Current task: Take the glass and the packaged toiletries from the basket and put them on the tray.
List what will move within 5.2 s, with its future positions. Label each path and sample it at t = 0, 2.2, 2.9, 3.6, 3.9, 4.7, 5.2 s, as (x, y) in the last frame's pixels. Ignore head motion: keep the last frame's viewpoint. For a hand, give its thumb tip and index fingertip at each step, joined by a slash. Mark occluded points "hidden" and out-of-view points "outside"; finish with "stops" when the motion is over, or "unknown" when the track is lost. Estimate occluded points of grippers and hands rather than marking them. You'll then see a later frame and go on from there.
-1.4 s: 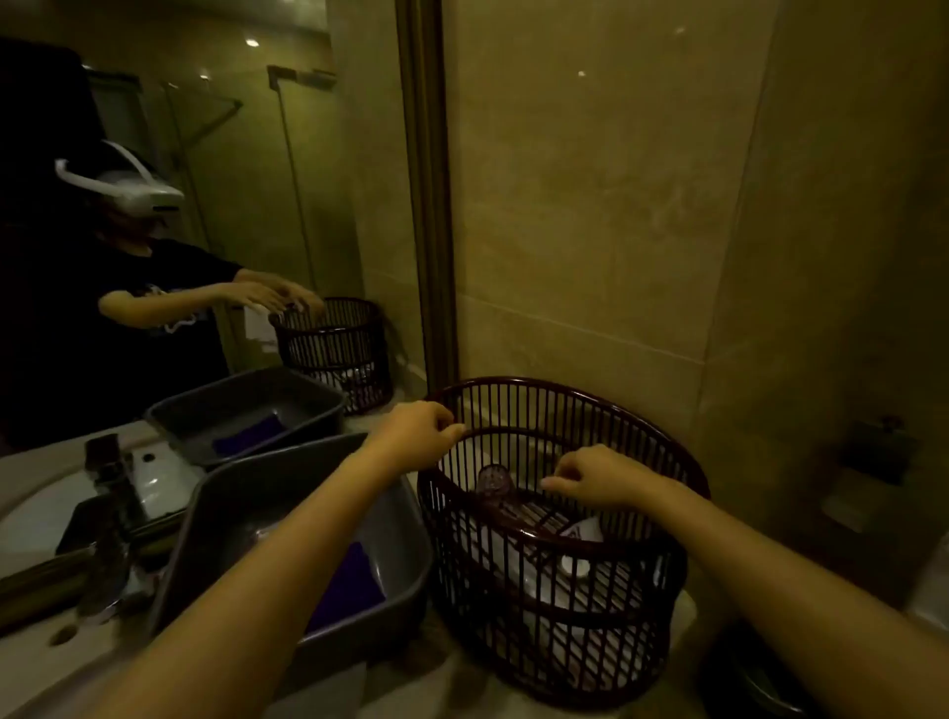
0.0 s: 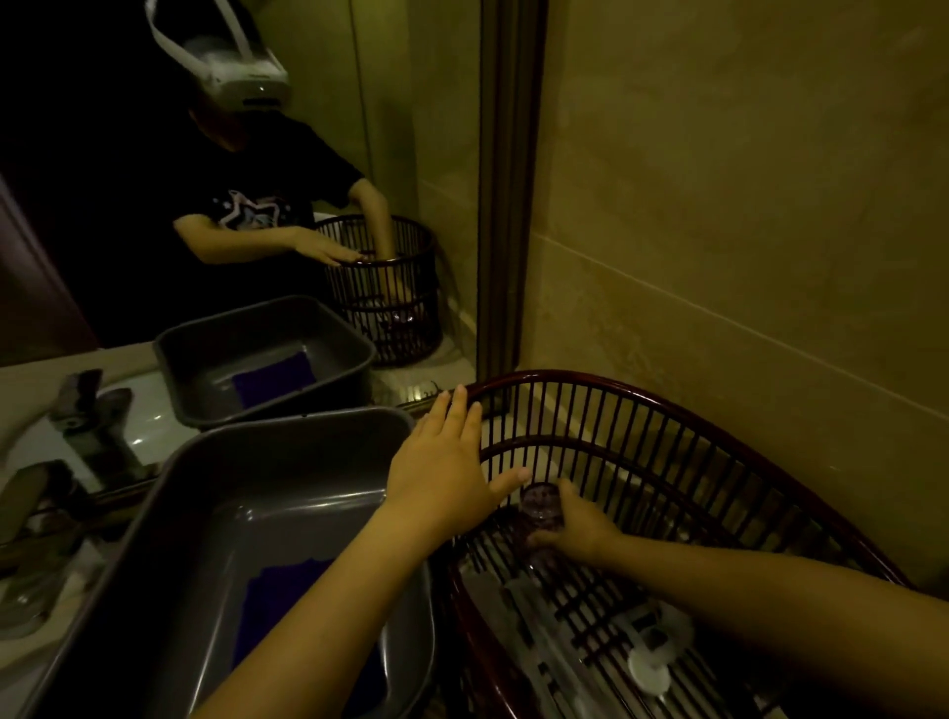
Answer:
purple glass: (540, 514) (463, 413) (22, 512) hidden hidden outside outside
packaged toothbrush: (504, 630) hidden (178, 330) hidden hidden outside outside
packaged comb: (552, 637) hidden (183, 336) hidden hidden outside outside
left hand: (528, 462)/(477, 388) (439, 378)/(496, 374) outside/(64, 422) unknown
right hand: (522, 540)/(548, 478) (519, 607)/(510, 574) (110, 366)/(142, 355) unknown

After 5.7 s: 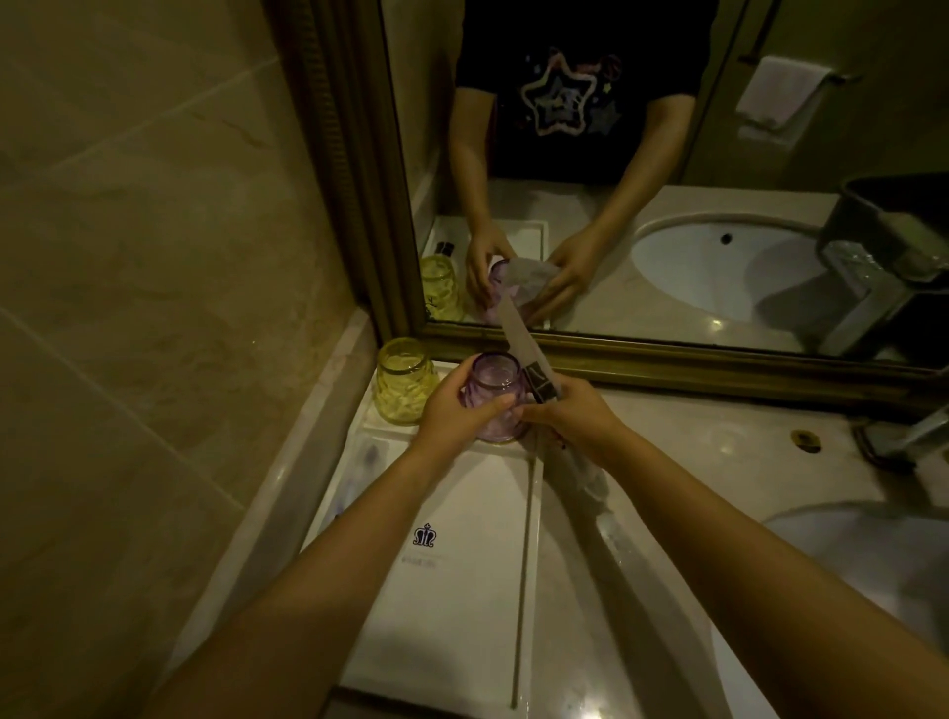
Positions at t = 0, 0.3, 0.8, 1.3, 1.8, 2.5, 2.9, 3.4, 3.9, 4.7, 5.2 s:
packaged toothbrush: (540, 383) (546, 379) (471, 446) (374, 518) (392, 536) (387, 532) stops
packaged comb: (541, 383) (548, 379) (501, 386) (429, 416) (452, 439) (433, 436) (427, 451) (467, 501) (427, 530) stops
left hand: (512, 398)/(485, 359) (511, 401)/(475, 355) (471, 475)/(493, 482) (365, 556)/(375, 550) (372, 597)/(364, 568) (363, 587)/(360, 545) (376, 585)/(370, 549) (446, 597)/(453, 578) (398, 615)/(397, 572) (422, 631)/(423, 560) (407, 620)/(375, 556)
right hand: (511, 411)/(513, 393) (518, 392)/(521, 390) (475, 387)/(449, 376) (394, 425)/(399, 443) (424, 465)/(436, 470) (411, 452)/(422, 442) (404, 457)/(413, 450) (462, 455)/(436, 469) (450, 479)/(463, 434) (447, 484)/(443, 454) (395, 523)/(382, 483)

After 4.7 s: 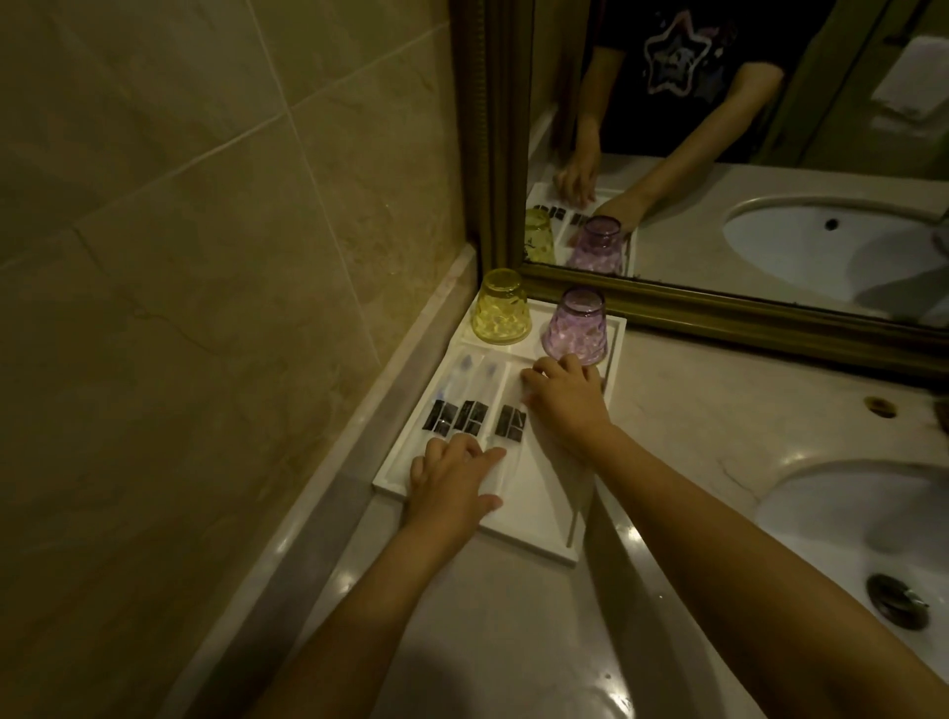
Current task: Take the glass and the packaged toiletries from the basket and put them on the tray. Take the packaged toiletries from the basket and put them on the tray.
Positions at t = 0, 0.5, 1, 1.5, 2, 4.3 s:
left hand: (499, 489)/(504, 439) (491, 470)/(469, 425) (489, 478)/(467, 427) (679, 465)/(652, 399) outside unknown
right hand: (528, 390)/(526, 369) (484, 408)/(476, 380) (481, 406)/(477, 371) (721, 483)/(768, 398) outside outside

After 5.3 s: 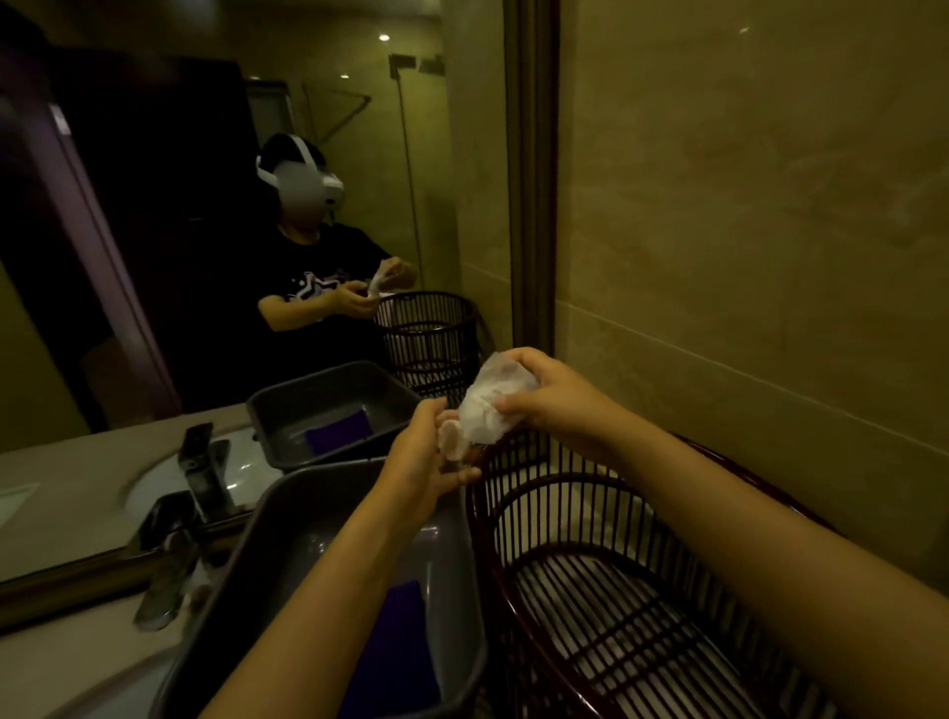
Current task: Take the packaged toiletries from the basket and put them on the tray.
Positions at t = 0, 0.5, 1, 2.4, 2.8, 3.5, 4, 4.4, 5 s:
small white toiletry packet: (495, 396) (399, 407) (51, 542) outside outside outside outside stops
round wrapped soap: (452, 439) (368, 489) outside hidden hidden outside outside outside hidden
left hand: (446, 400)/(474, 412) (391, 421)/(400, 435) outside outside outside outside outside outside outside
right hand: (492, 403)/(483, 368) (400, 405)/(395, 390) (89, 549)/(22, 562) outside outside outside outside outside outside

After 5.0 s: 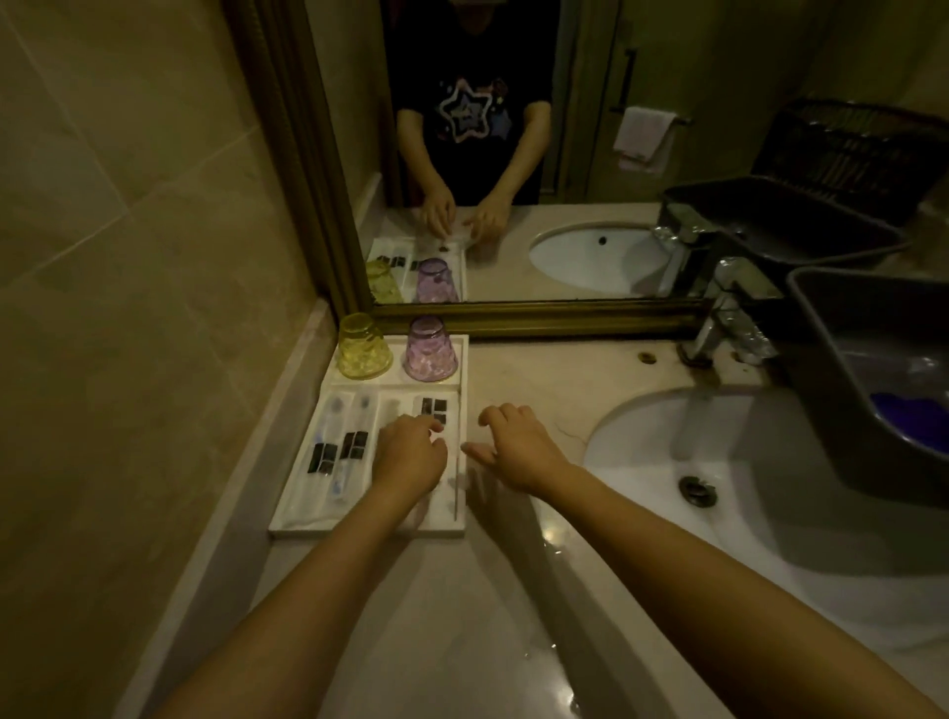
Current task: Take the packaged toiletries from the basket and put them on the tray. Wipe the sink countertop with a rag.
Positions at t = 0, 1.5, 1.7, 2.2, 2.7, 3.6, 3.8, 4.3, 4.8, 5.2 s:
purple rag: hidden (861, 464) (862, 467) (916, 356) (760, 367) (536, 585) (526, 612) (530, 477) (512, 410) (527, 458)
left hand: (438, 434)/(437, 420) (886, 417)/(840, 391) (890, 413)/(854, 400) outside (766, 328)/(757, 275) (400, 579)/(394, 543) (416, 587)/(391, 539) stops
right hand: (461, 441)/(478, 415) (916, 415)/(924, 401) (922, 418)/(918, 406) outside (846, 322)/(816, 304) (504, 596)/(499, 539) (488, 642)/(478, 571) (499, 481)/(495, 443) (482, 411)/(483, 382) (495, 458)/(503, 423)

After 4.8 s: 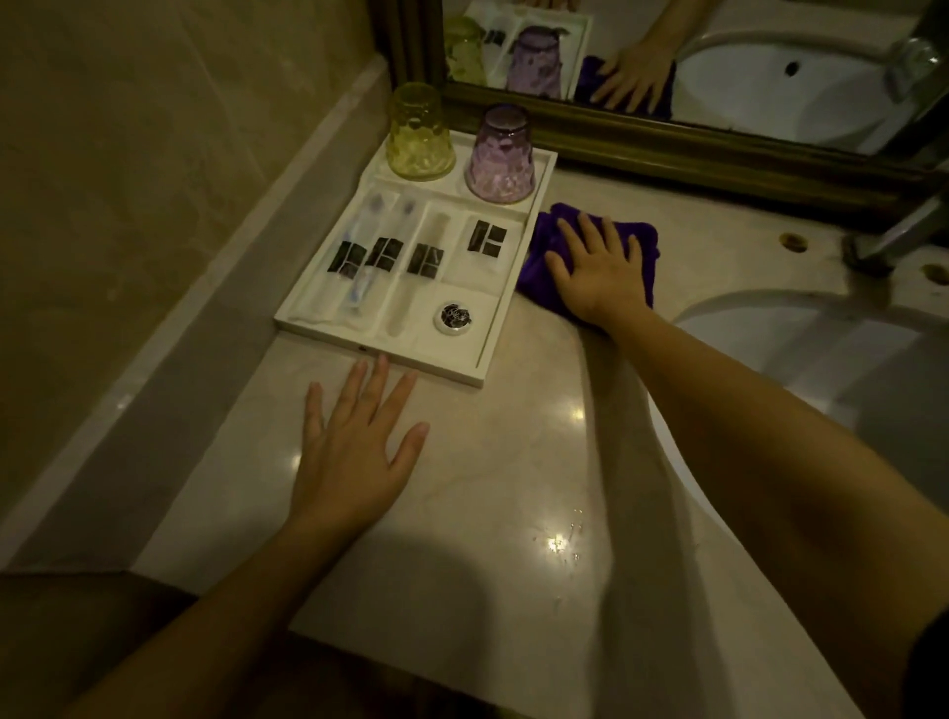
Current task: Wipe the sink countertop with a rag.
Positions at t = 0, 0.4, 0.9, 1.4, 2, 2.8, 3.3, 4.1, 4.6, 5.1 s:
purple rag: (589, 264) (588, 327) (503, 547) (619, 530) (500, 621) (470, 534) (450, 563) (845, 711) outside outside
left hand: (417, 422)/(400, 362) (416, 423)/(402, 365) (417, 424)/(407, 365) (394, 447)/(389, 379) (397, 446)/(393, 377) (386, 453)/(384, 388) (435, 608)/(471, 497) (843, 699)/(852, 642) outside outside
right hand: (550, 252)/(564, 218) (548, 311)/(572, 272) (449, 523)/(493, 461) (572, 495)/(613, 442) (442, 604)/(478, 521) (416, 513)/(453, 449) (433, 596)/(494, 504) outside/(877, 662) outside outside

